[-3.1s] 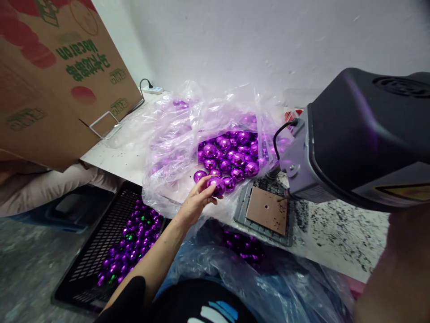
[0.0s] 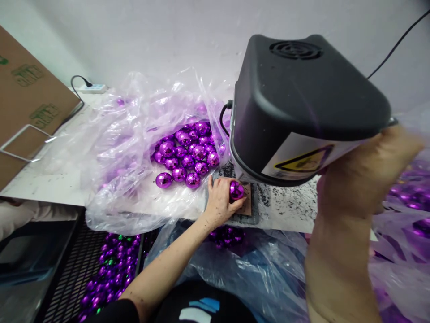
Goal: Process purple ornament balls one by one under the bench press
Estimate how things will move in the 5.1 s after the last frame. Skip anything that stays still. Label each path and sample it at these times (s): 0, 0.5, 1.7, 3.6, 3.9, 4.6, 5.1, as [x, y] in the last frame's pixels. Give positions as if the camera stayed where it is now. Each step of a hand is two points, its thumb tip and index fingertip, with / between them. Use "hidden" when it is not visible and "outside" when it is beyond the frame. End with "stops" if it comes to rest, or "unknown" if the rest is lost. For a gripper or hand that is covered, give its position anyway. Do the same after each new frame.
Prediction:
shiny purple ornament ball: [193, 180] [193, 180] [193, 180] [190, 177] [192, 179] [209, 196] [232, 190]
press lever with red grip: [373, 133] [322, 206] [300, 213] hidden hidden [365, 143] [364, 138]
left hand: [243, 196]/[237, 183] [242, 196]/[237, 183] [244, 197]/[237, 183] [192, 183]/[196, 170] [193, 185]/[197, 171] [212, 196]/[216, 187] [239, 198]/[233, 180]
right hand: [360, 115]/[321, 146] [314, 188]/[298, 184] [299, 195]/[283, 193] unknown

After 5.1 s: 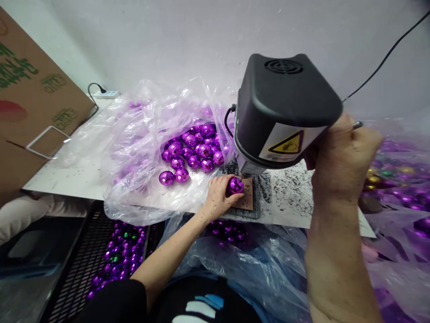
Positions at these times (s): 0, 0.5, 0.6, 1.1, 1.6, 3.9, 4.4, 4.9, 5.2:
shiny purple ornament ball: [167, 179] [167, 179] [167, 179] [167, 179] [167, 179] [167, 180] [188, 190] [212, 194] [222, 187]
press lever with red grip: [341, 133] [341, 131] [344, 128] [343, 133] [310, 193] hidden hidden hidden hidden
left hand: [242, 194]/[236, 178] [242, 193]/[238, 179] [243, 193]/[238, 179] [245, 194]/[240, 180] [246, 193]/[239, 179] [176, 188]/[177, 181] [176, 189]/[189, 177] [204, 186]/[215, 183] [224, 187]/[223, 178]
right hand: [337, 105]/[305, 135] [340, 103]/[305, 136] [341, 102]/[305, 136] [335, 105]/[306, 137] [301, 179]/[288, 180] unknown

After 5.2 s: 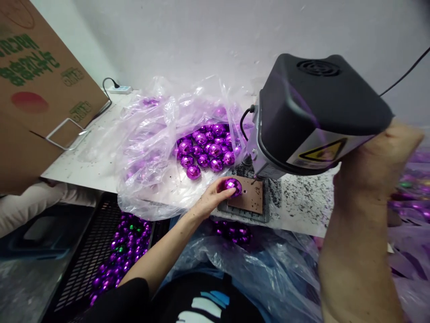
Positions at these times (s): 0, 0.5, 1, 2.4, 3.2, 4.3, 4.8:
shiny purple ornament ball: [232, 188] [246, 189] [252, 188] [251, 187] [251, 188] hidden hidden
shiny purple ornament ball: [185, 146] [185, 146] [185, 146] [185, 146] [185, 146] [186, 148] [220, 179]
press lever with red grip: hidden [374, 128] [376, 130] [318, 204] [362, 180] hidden hidden
left hand: [236, 188]/[234, 179] [248, 196]/[247, 179] [255, 197]/[251, 182] [255, 195]/[250, 183] [256, 195]/[250, 184] [196, 150]/[187, 141] [218, 171]/[224, 175]
right hand: [365, 106]/[335, 140] [359, 108]/[347, 139] [363, 107]/[338, 138] [321, 188]/[302, 185] [352, 160]/[322, 166] [345, 116]/[343, 143] [359, 108]/[344, 140]

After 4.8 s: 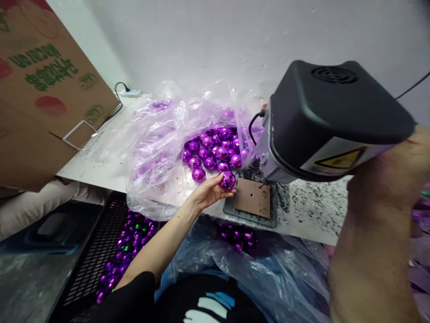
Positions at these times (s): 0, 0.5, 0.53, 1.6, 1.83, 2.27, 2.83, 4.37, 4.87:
shiny purple ornament ball: [228, 181] [255, 189] [256, 189] [260, 189] [260, 189] [260, 190] [261, 191] hidden hidden
shiny purple ornament ball: [198, 175] [198, 175] [198, 175] [198, 175] [198, 175] [198, 175] [198, 175] [226, 186] [245, 192]
press lever with red grip: hidden [395, 134] [396, 134] [341, 209] [337, 209] [333, 209] [341, 210] hidden [393, 132]
left hand: [225, 174]/[231, 177] [258, 198]/[251, 181] [258, 199]/[252, 181] [264, 200]/[259, 184] [264, 200]/[259, 183] [264, 200]/[259, 183] [263, 200]/[257, 186] [221, 180]/[226, 179] [249, 200]/[245, 183]
right hand: [376, 114]/[360, 145] [379, 109]/[356, 141] [379, 108]/[355, 141] [343, 193]/[321, 189] [342, 198]/[320, 192] [339, 203]/[321, 195] [343, 195]/[321, 189] unknown

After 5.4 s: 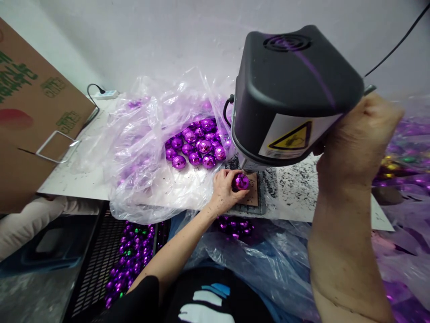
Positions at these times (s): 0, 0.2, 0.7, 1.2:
press lever with red grip: [357, 102] [357, 103] [331, 180] [314, 192]
right hand: [341, 77]/[315, 118] [337, 78]/[324, 121] [322, 160]/[310, 166] [301, 173]/[298, 181]

